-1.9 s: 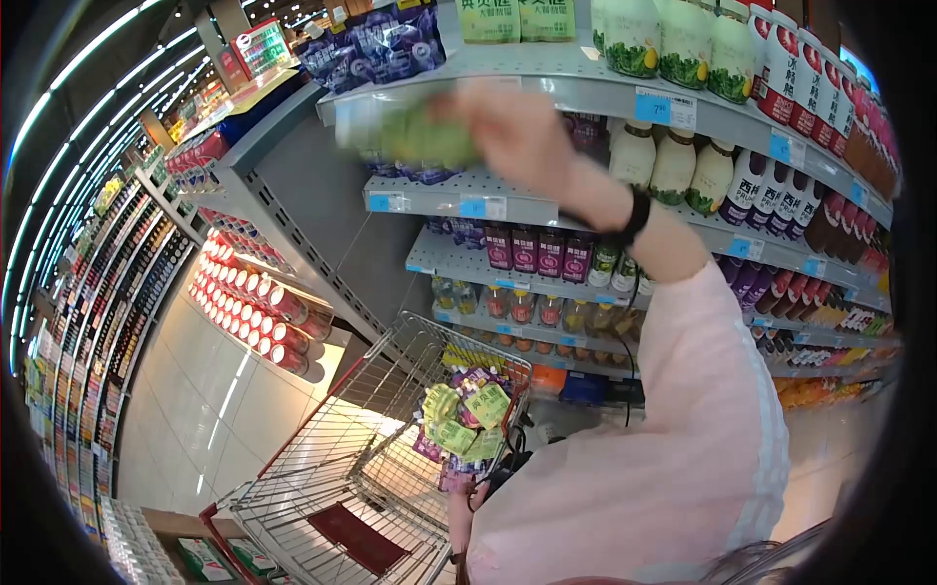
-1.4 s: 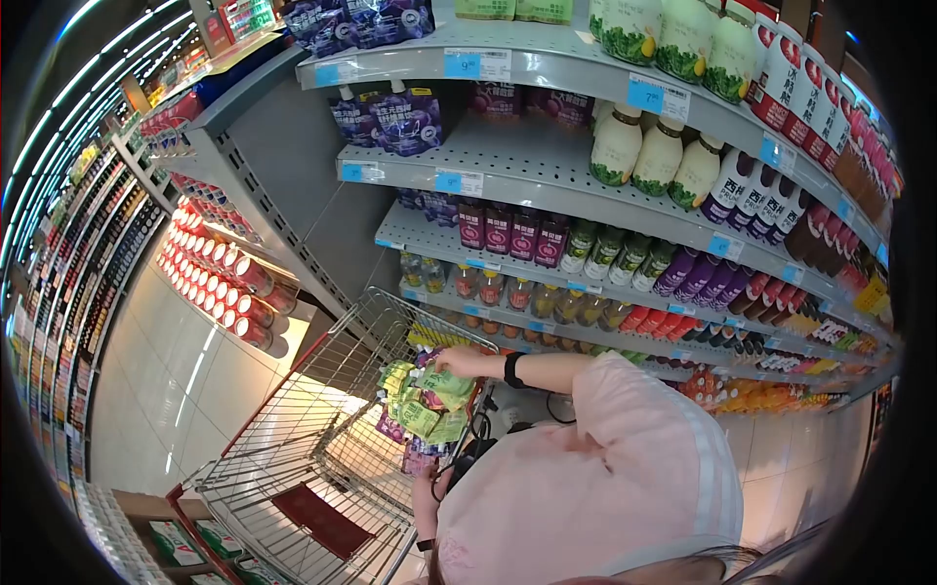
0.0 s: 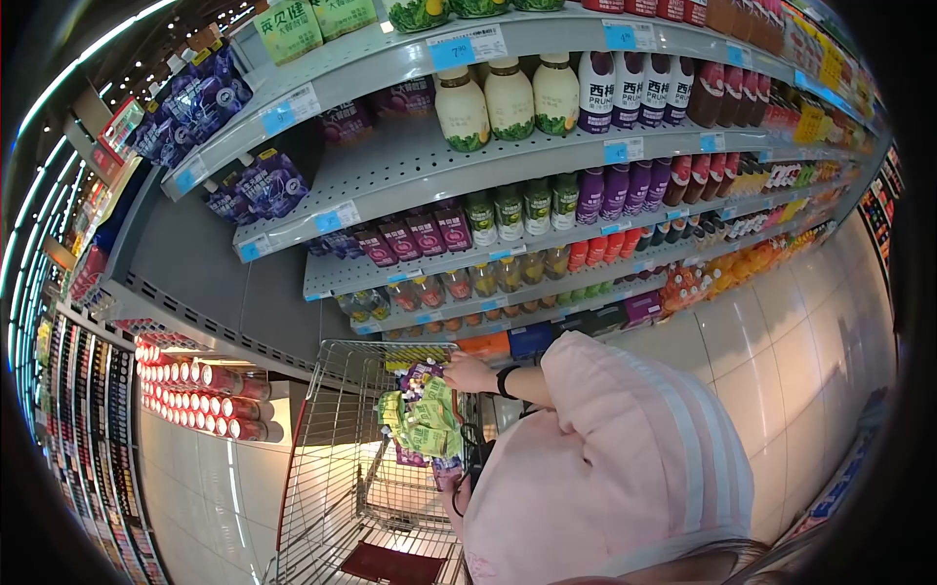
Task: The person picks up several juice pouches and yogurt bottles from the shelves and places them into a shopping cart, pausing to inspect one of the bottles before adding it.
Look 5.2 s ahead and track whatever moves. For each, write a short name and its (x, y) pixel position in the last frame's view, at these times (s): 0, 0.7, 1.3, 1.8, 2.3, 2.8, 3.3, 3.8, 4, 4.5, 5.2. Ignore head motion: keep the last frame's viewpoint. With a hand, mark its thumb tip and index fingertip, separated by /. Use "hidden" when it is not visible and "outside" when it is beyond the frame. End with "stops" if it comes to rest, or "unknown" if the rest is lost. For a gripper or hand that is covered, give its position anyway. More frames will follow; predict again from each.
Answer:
wire shopping cart with red trim: (378, 465) (374, 463) (371, 454) (377, 442) (377, 444) (379, 445) (380, 428) (383, 440) (383, 441) (378, 435) (396, 451)
pale green yogurt bottle: (480, 6) (480, 6) (480, 6) (480, 6) (480, 6) (480, 6) (480, 6) (480, 6) outside (603, 36) (505, 343)
left hand: (469, 477)/(466, 479) (466, 476)/(464, 479) (466, 474)/(460, 481) (435, 495)/(438, 499) (439, 495)/(441, 502) (441, 491)/(441, 497) (441, 479)/(440, 485) (443, 484)/(445, 489) (441, 486)/(443, 491) (442, 487)/(442, 491) (550, 349)/(478, 300)
right hand: (448, 382)/(455, 379) (446, 381)/(454, 378) (459, 382)/(458, 380) (453, 385)/(450, 375) (455, 387)/(449, 377) (492, 376)/(461, 359) (563, 114)/(571, 102) outside outside (632, 9)/outside (564, 308)/(522, 252)

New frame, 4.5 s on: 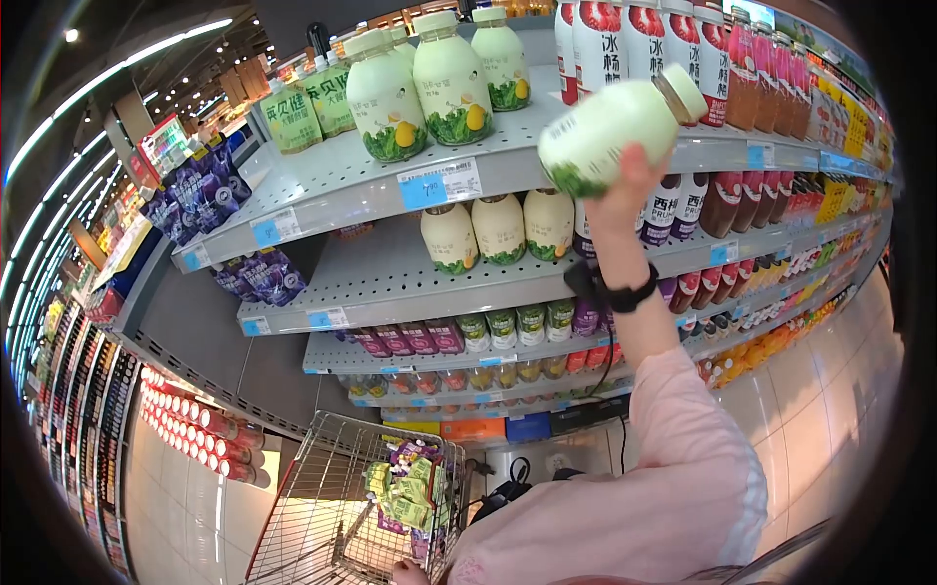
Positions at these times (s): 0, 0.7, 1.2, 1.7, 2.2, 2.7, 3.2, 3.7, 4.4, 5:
wire shopping cart with red trim: (354, 505) (341, 541) stops
pale green yogurt bottle: (615, 133) (491, 447) (497, 457) (502, 459) (492, 453) (433, 469) (427, 473) (452, 461) (446, 463) (353, 524)
pale green yogurt bottle: (451, 85) (451, 85) (451, 85) (451, 85) (451, 85) (451, 85) (447, 79) (495, 90) (502, 77) (524, 119)
left hand: (406, 559)/(407, 563) (487, 492)/(432, 435) (533, 487)/(462, 433) (534, 491)/(470, 437) (507, 471)/(478, 443) (432, 486)/(422, 459) (430, 493)/(414, 465) (457, 481)/(438, 449) (449, 483)/(431, 452) (343, 539)/(337, 511)
right hand: (624, 141)/(645, 104) (503, 463)/(480, 398) (506, 495)/(486, 423) (504, 496)/(489, 425) (492, 457)/(485, 416) (471, 291)/(487, 212) (420, 102)/(480, 36) (523, 56)/(462, 66) (539, 33)/(476, 41) (522, 55)/(478, 52)

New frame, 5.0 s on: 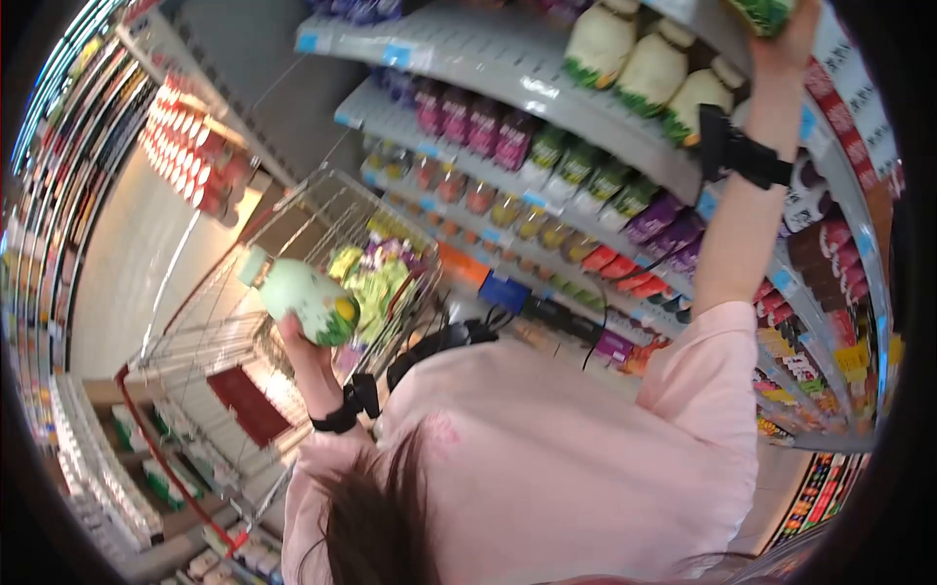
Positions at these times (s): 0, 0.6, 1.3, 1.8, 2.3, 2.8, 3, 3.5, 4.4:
pale green yogurt bottle: (303, 297) (264, 409) (241, 375) (312, 388) (320, 406) (336, 413) (341, 417) (332, 412) (329, 427)
pale green yogurt bottle: (766, 13) (481, 307) (414, 358) (376, 327) (334, 318) (311, 392) (319, 399) (326, 407) (326, 407)
left hand: (285, 311)/(294, 274) (231, 413)/(231, 389) (234, 370)/(222, 379) (306, 384)/(299, 392) (317, 406)/(316, 413) (326, 410)/(334, 418) (328, 413)/(337, 425) (328, 409)/(339, 423) (312, 423)/(305, 421)

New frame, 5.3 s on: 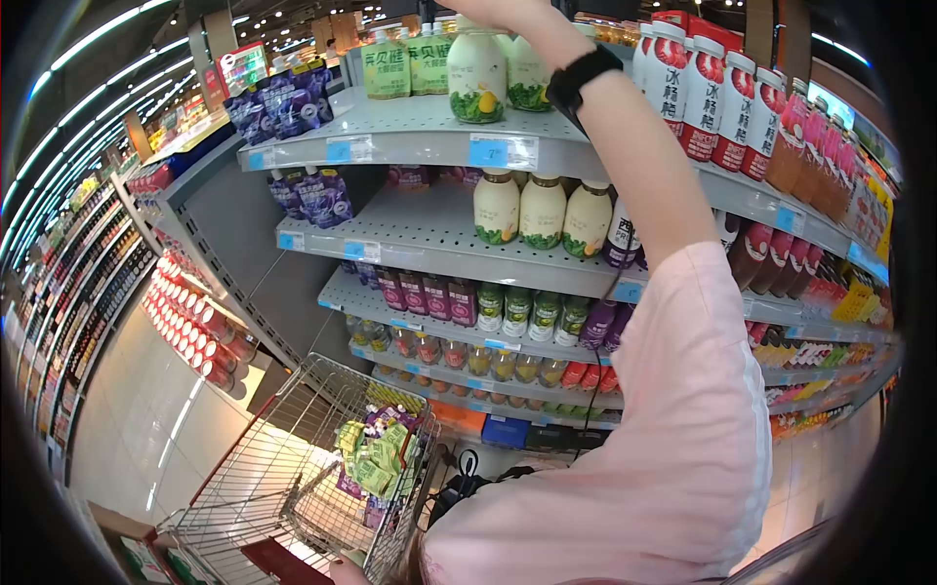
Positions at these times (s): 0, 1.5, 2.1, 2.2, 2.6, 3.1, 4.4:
pale green yogurt bottle: (477, 73) (404, 533) (390, 540) (389, 541) (384, 540) (384, 537) (251, 525)
cream yogurt bottle: (496, 208) (496, 208) (496, 208) (496, 208) (497, 206) (480, 211) (316, 479)
left hand: (340, 548)/(352, 566) (424, 542)/(412, 506) (387, 524)/(376, 516) (381, 525)/(367, 516) (382, 526)/(368, 521) (376, 522)/(365, 518) (256, 524)/(243, 524)
right hand: (457, 0)/outside (390, 532)/(390, 525) (445, 324)/(459, 290) (470, 260)/(499, 224) (478, 174)/(509, 146) (460, 199)/(476, 173) (311, 492)/(298, 475)

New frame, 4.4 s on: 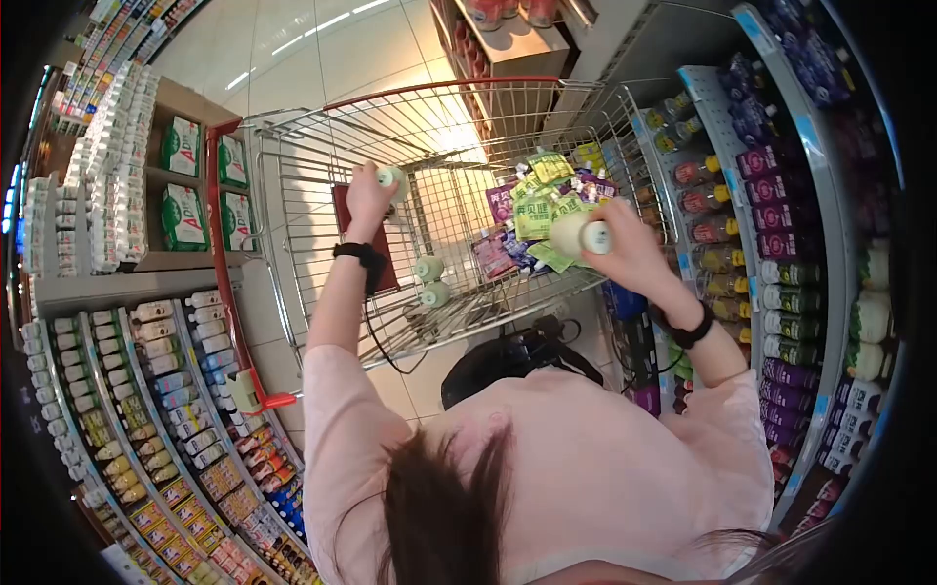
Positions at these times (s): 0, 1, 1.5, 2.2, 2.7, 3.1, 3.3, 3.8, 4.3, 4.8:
pale green yogurt bottle: (391, 184) (416, 248) (423, 244) (420, 237) hidden hidden hidden hidden hidden hidden
cream yogurt bottle: (578, 234) (410, 221) (421, 218) (422, 214) (530, 198) (710, 340) (741, 358) (776, 382) stops
left hand: (399, 188)/(378, 177) (416, 258)/(406, 249) (422, 254)/(411, 245) (428, 243)/(401, 227) (545, 223)/(529, 161) (724, 382)/(735, 305) (753, 399)/(764, 334) (775, 408)/(791, 357) stops
right hand: (576, 253)/(583, 222) (413, 231)/(411, 216) (465, 227)/(460, 209) (420, 224)/(414, 209) (528, 168)/(542, 139) (770, 315)/(779, 284) (792, 346)/(804, 318) (820, 390)/(829, 370) stops

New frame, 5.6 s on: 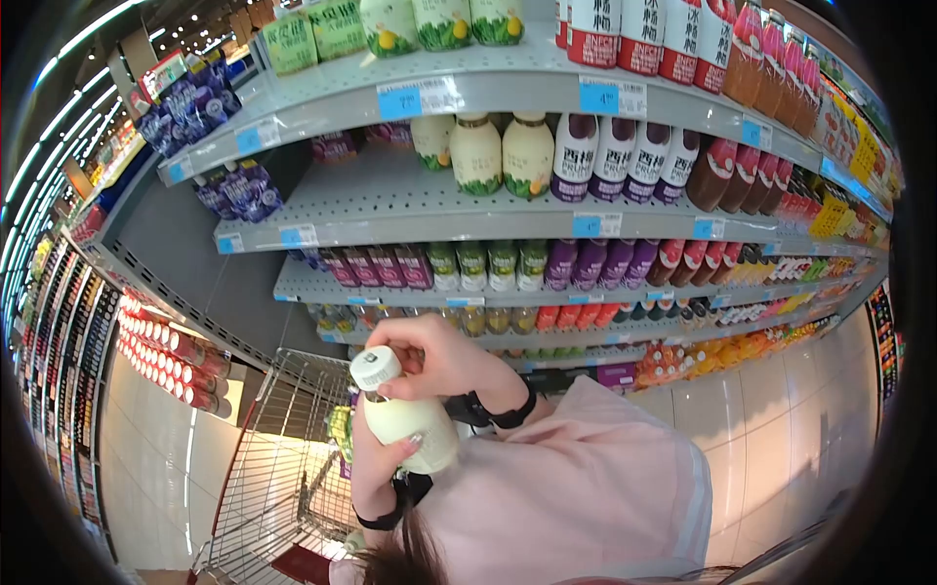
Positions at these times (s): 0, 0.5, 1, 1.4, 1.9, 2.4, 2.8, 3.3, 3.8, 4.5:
cream yogurt bottle: (407, 415) (394, 415) (382, 422) (389, 424) (397, 423) (404, 419) (412, 417) (414, 414) (414, 410) (400, 422)
cream yogurt bottle: (476, 155) (476, 155) (476, 148) (469, 151) (470, 151) (470, 159) (462, 159) (449, 159) (462, 162) (459, 155)
left hand: (413, 438)/(394, 384) (398, 436)/(378, 386) (388, 442)/(372, 394) (395, 442)/(380, 396) (401, 441)/(386, 394) (406, 435)/(394, 393) (415, 431)/(401, 389) (420, 428)/(404, 385) (419, 424)/(404, 384) (406, 435)/(387, 395)
right hand: (382, 392)/(373, 361) (379, 347)/(377, 312) (453, 152)/(492, 125) (459, 133)/(482, 118) (455, 166)/(473, 138) (459, 171)/(494, 156) (458, 182)/(493, 149) (446, 193)/(485, 169) (455, 199)/(495, 165) (448, 192)/(487, 183)

